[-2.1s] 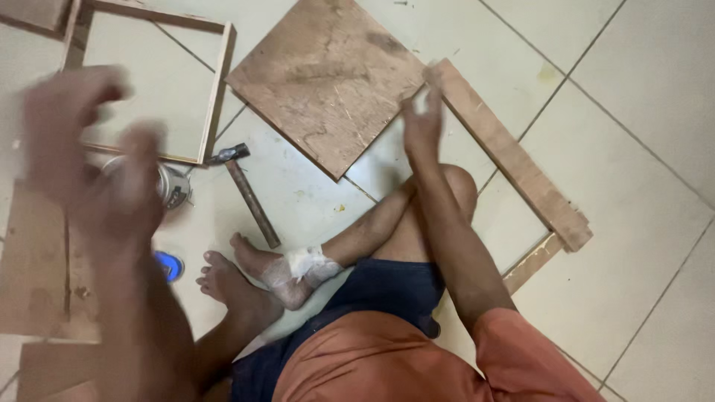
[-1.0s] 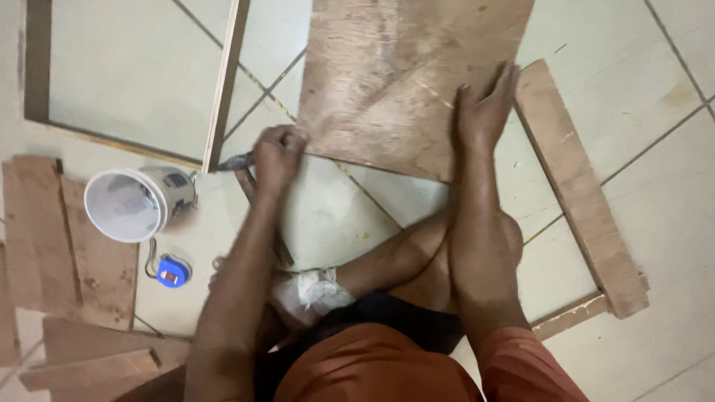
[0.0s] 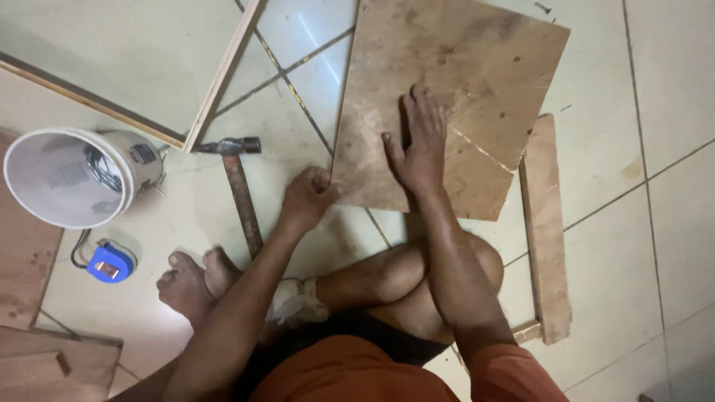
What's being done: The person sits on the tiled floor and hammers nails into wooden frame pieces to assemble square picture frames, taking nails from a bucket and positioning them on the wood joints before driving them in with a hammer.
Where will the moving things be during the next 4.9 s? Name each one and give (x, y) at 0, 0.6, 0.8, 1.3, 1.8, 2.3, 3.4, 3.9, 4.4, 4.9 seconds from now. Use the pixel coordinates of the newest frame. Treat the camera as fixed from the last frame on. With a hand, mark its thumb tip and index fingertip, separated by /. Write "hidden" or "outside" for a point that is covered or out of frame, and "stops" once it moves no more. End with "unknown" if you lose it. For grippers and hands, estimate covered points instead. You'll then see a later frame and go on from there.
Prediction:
square plywood panel: (445, 106) (447, 108) (450, 106) (439, 111) (438, 113) (437, 115) (437, 107) (430, 125) (433, 120) (448, 126)
left hand: (338, 188)/(327, 186) outside outside outside outside outside/(330, 0) (320, 129)/(317, 128) (345, 191)/(337, 171) (339, 190)/(339, 178) (231, 152)/(238, 140)
right hand: (386, 133)/(408, 95) (385, 141)/(403, 102) (388, 142)/(406, 104) (378, 138)/(396, 101) (374, 145)/(390, 107) (376, 139)/(389, 103) (411, 103)/(442, 59) (374, 134)/(410, 102) (362, 145)/(373, 106) (352, 144)/(364, 105)

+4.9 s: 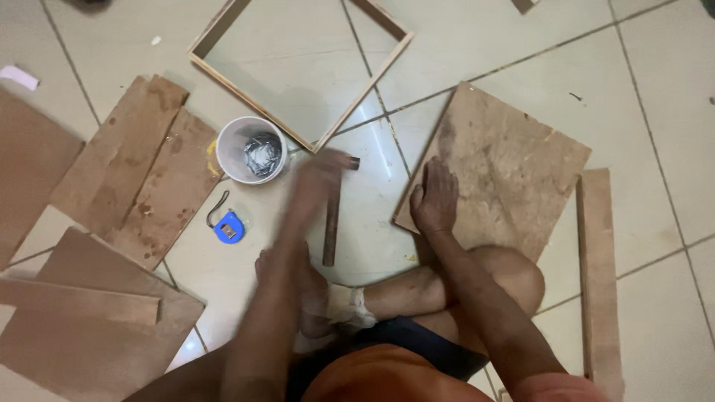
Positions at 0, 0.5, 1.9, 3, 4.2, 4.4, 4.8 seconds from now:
left hand: (348, 164)/(353, 157) (272, 149)/(270, 145) (359, 197)/(357, 187) (393, 222)/(386, 219) (400, 215)/(397, 211) (404, 217)/(399, 214) (412, 212)/(402, 210)
right hand: (419, 186)/(432, 159) (421, 187)/(435, 160) (421, 192)/(418, 179) (392, 230)/(393, 208) (419, 206)/(427, 187) (423, 199)/(432, 182) (422, 201)/(426, 186)

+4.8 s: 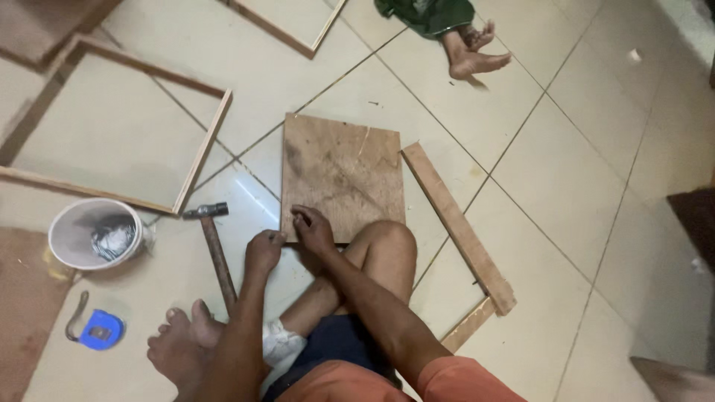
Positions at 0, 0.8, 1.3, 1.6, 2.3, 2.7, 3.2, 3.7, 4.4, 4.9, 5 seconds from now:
square plywood panel: (342, 179) (351, 185) (355, 188) (352, 184) (341, 182) stops
hammer with wooden handle: (217, 255) (217, 255) (217, 255) (217, 255) (217, 255) (217, 255) (218, 270) (219, 273) (219, 273) (219, 270) (222, 266)
left hand: (287, 225)/(281, 230) (291, 230)/(282, 229) (288, 229)/(286, 236) (294, 228)/(291, 242) (281, 245)/(279, 245) (262, 245)/(262, 245) (235, 259)/(199, 245) (281, 244)/(280, 231) (281, 246)/(279, 237) (230, 260)/(206, 248) (234, 266)/(218, 260)
right hand: (289, 211)/(287, 198) (302, 222)/(295, 208) (300, 224)/(296, 209) (301, 221)/(297, 209) (293, 234)/(290, 229) (289, 238)/(287, 231) (283, 236)/(283, 229) (284, 235)/(286, 227) (283, 235)/(287, 220) stops

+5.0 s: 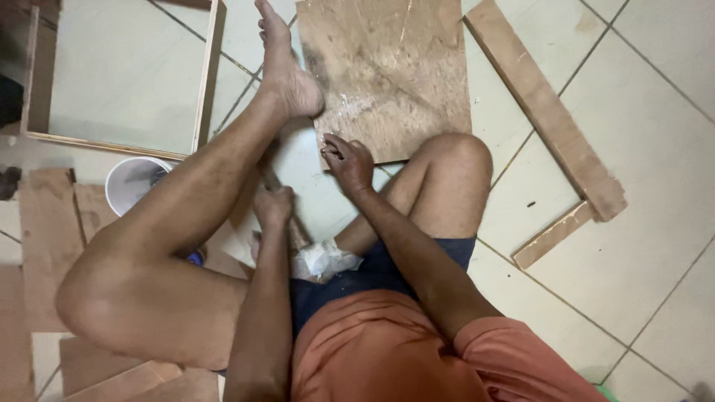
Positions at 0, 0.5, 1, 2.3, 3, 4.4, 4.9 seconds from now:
hammer with wooden handle: (275, 190) (297, 201) (303, 196) (290, 194) (313, 193) (299, 202) (308, 199)
left hand: (287, 187)/(272, 182) (310, 228)/(303, 222) (316, 221)/(304, 208) (300, 221)/(297, 209) (312, 218)/(306, 202) (305, 226)/(304, 214) (308, 221)/(304, 213)
right hand: (322, 150)/(324, 132) (323, 157)/(325, 138) (322, 158)/(325, 139) (345, 133)/(352, 108) (344, 143)/(345, 116) stops

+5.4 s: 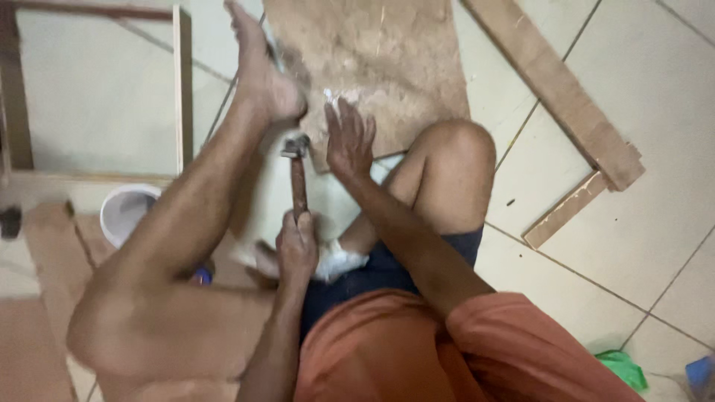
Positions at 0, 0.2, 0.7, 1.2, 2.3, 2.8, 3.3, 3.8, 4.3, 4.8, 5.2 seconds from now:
square plywood panel: (369, 67) (370, 59) (380, 62) (373, 62) (370, 60) (375, 72) (381, 63) (383, 76) stops
hammer with wooden handle: (298, 188) (289, 209) (309, 216) (312, 224) (319, 223) stops
left hand: (305, 224)/(304, 221) (303, 191)/(300, 186) outside/(278, 28) outside (184, 191)/(182, 189) outside outside (76, 244)/(73, 235) (320, 217)/(315, 206) (328, 231)/(321, 215) (330, 231)/(326, 217)
right hand: (335, 135)/(331, 105) (323, 122)/(327, 90) (308, 173)/(307, 125) (314, 155)/(305, 113) (345, 156)/(337, 115) (347, 157)/(341, 127) (346, 161)/(339, 128) (337, 166)/(331, 150) (332, 223)/(325, 207) (335, 236)/(325, 213) (334, 236)/(324, 211)

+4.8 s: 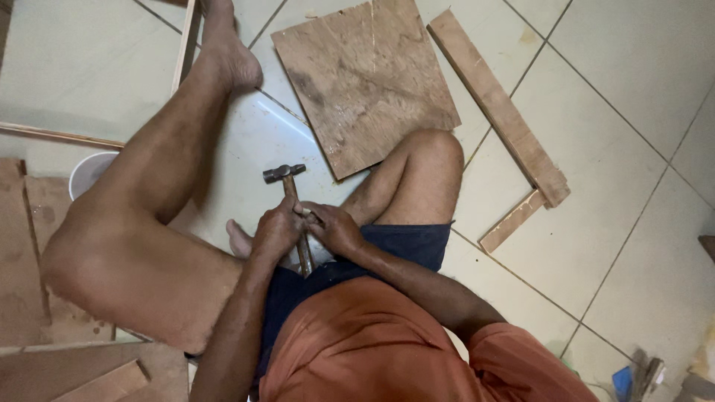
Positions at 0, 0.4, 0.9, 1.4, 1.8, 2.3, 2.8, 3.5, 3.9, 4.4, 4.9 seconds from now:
hammer with wooden handle: (295, 212) (295, 212) (295, 212) (295, 212) (295, 212) (295, 212) (294, 209) (298, 180) (303, 173) (313, 171) (306, 160)
small metal nail: (302, 216) (301, 214) (345, 143) (347, 145) (343, 146) (324, 135) (323, 137) stops
left hand: (301, 220)/(296, 204) (302, 224)/(298, 211) (301, 207)/(292, 198) (341, 173)/(336, 163) (343, 171)/(338, 160) (303, 169)/(295, 162) (309, 212)/(292, 199) (306, 221)/(288, 198) (301, 212)/(295, 196) (306, 195)/(311, 189) (299, 193)/(301, 183)
right hand: (307, 226)/(301, 201) (306, 226)/(300, 198) (347, 141)/(346, 123) (342, 134)/(342, 116) (338, 137)/(336, 119) (322, 133)/(321, 117) (320, 138)/(321, 117) (320, 141)/(323, 119) (321, 141)/(323, 118) (322, 141)/(324, 116) (323, 141)/(327, 114)

